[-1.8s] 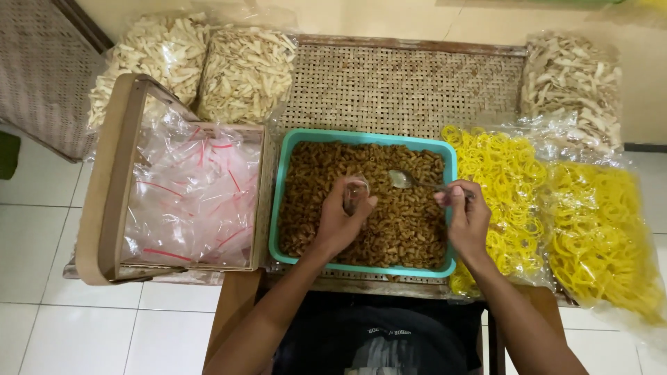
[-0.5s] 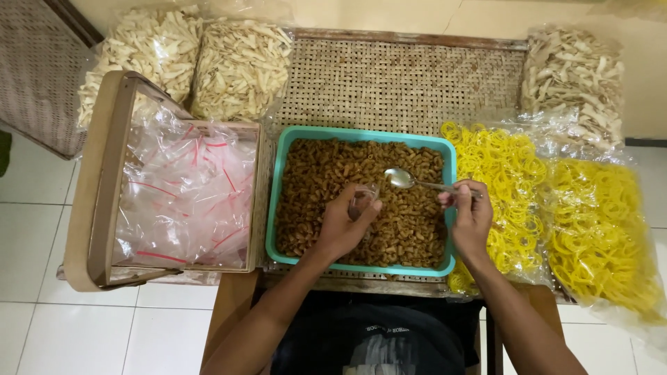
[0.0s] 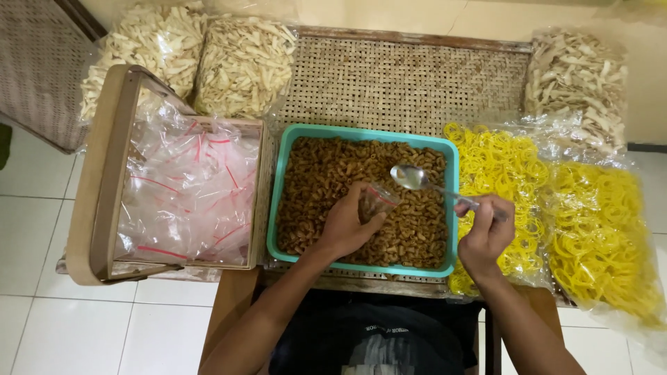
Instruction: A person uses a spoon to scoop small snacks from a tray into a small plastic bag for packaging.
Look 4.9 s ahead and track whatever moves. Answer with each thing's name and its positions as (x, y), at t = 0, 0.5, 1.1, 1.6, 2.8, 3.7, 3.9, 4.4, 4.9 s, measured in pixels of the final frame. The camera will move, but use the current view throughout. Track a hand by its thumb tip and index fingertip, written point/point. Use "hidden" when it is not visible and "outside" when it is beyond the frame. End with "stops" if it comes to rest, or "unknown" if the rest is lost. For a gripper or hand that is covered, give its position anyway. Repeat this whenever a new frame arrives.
metal spoon: (442, 191) (432, 186) (442, 184) (439, 184) (443, 182) (440, 188) (429, 199) (430, 188) (448, 187)
small clear zip bag: (376, 203) (370, 201) (372, 203) (372, 205) (377, 203) (376, 202) (376, 203) (362, 193) (379, 206)
left hand: (385, 216)/(372, 190) (386, 216)/(372, 199) (385, 212)/(370, 212) (394, 217)/(377, 195) (392, 220)/(378, 190) (385, 220)/(376, 194) (390, 219)/(376, 190) (372, 203)/(358, 176) (390, 219)/(379, 187)
right hand: (486, 202)/(473, 201) (463, 190)/(453, 188) (486, 194)/(475, 192) (473, 198)/(465, 194) (483, 199)/(471, 195) (484, 202)/(473, 200) (471, 215)/(461, 212) (466, 191)/(455, 191) (495, 199)/(481, 198)

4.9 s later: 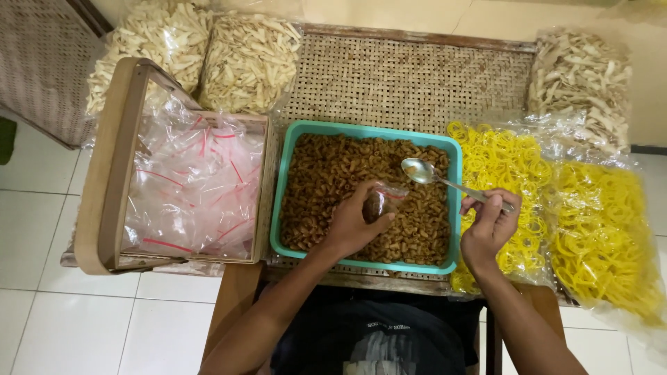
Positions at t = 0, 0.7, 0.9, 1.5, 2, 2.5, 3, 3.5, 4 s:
metal spoon: (452, 184) (431, 182) stops
small clear zip bag: (382, 202) (385, 204) (390, 208) (409, 225) (409, 230) (410, 232) (407, 231) (401, 235) (433, 174)
left hand: (394, 216)/(383, 184) (395, 212)/(392, 183) (396, 214)/(395, 187) (410, 225)/(414, 206) (408, 221)/(413, 214) (409, 224)/(412, 215) (408, 223)/(408, 212) (401, 215)/(401, 212) (441, 145)/(438, 148)
right hand: (499, 197)/(485, 196) (464, 182)/(474, 180) (452, 189)/(465, 181) (423, 216)/(417, 216) (420, 219)/(415, 221) (421, 219)/(416, 225) (416, 218)/(413, 223) (415, 217)/(406, 223) (433, 195)/(422, 208)

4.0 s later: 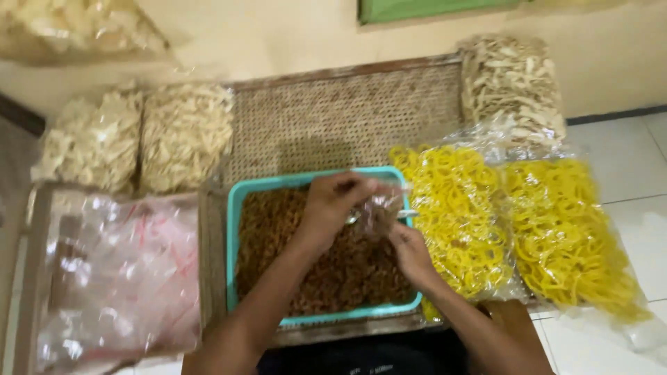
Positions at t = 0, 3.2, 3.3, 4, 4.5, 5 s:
small clear zip bag: (379, 209) hidden hidden (516, 68) stops
small clear zip bag: hidden hidden (409, 162) (392, 244) (406, 236) (413, 236)
left hand: (375, 184)/(374, 186) (414, 157)/(417, 155) (418, 182)/(420, 180) (403, 243)/(399, 232) (415, 254)/(409, 245) (407, 252)/(411, 249)

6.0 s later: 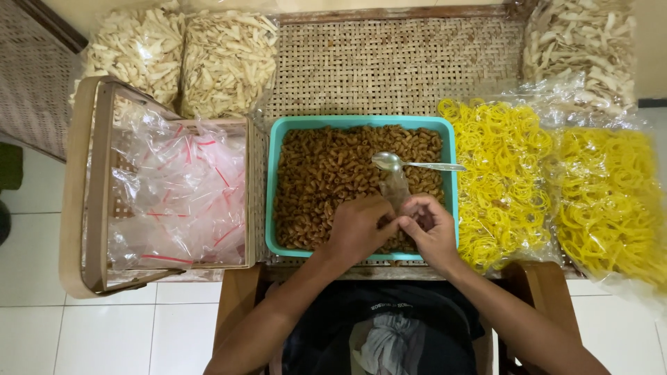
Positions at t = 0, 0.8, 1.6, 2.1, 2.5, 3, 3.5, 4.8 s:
metal spoon: (418, 165) (418, 165) (418, 165) (419, 167) (412, 161) (450, 153) (450, 158) (423, 175)
small clear zip bag: (396, 195) (399, 222) (378, 209) (367, 226) (349, 212) (355, 218) (368, 196) (361, 198)
left hand: (401, 216)/(393, 220) (400, 224)/(395, 210) (390, 220)/(372, 207) (386, 240)/(360, 202) (370, 214)/(354, 188) (377, 223)/(351, 188) (389, 203)/(365, 174) (385, 211)/(362, 177)
right hand: (401, 213)/(405, 206) (408, 211)/(408, 214) (440, 178)/(441, 182) (453, 170)/(465, 167) (450, 165)/(454, 152) (478, 153)/(461, 153) (483, 153)/(467, 155) (458, 171)/(446, 172)

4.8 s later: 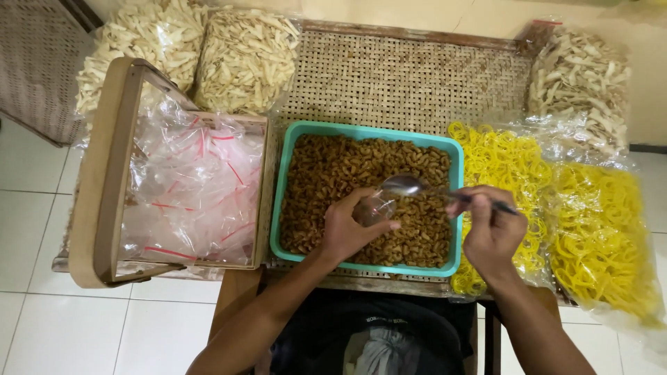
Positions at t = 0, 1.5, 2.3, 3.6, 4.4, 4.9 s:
metal spoon: (444, 194) (460, 182) (461, 185) (455, 186) stops
right hand: (478, 193)/(465, 193) (488, 183)/(474, 183) (495, 181)/(481, 182) (487, 187)/(474, 188) (475, 189)/(465, 191) (491, 190)/(477, 190)

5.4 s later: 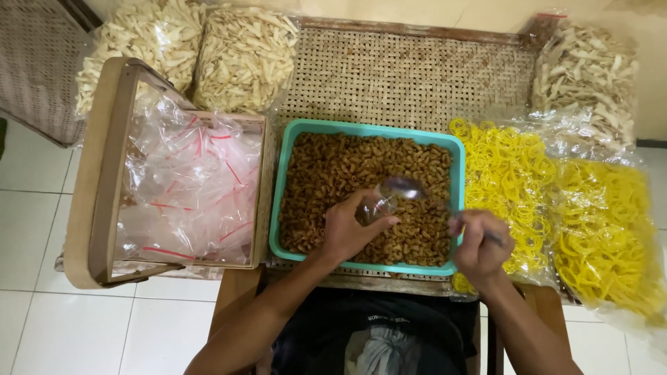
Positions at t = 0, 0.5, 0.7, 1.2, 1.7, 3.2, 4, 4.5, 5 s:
metal spoon: (442, 206) (443, 186) (451, 184) (434, 203) (440, 189) (450, 187) (438, 188) (453, 189) (449, 186)
right hand: (467, 217)/(456, 224) (475, 186)/(462, 187) (485, 186)/(472, 185) (464, 210)/(456, 209) (471, 189)/(460, 188) (487, 188)/(475, 188) (467, 189)/(455, 189) (489, 193)/(477, 194) (474, 192)/(463, 191)

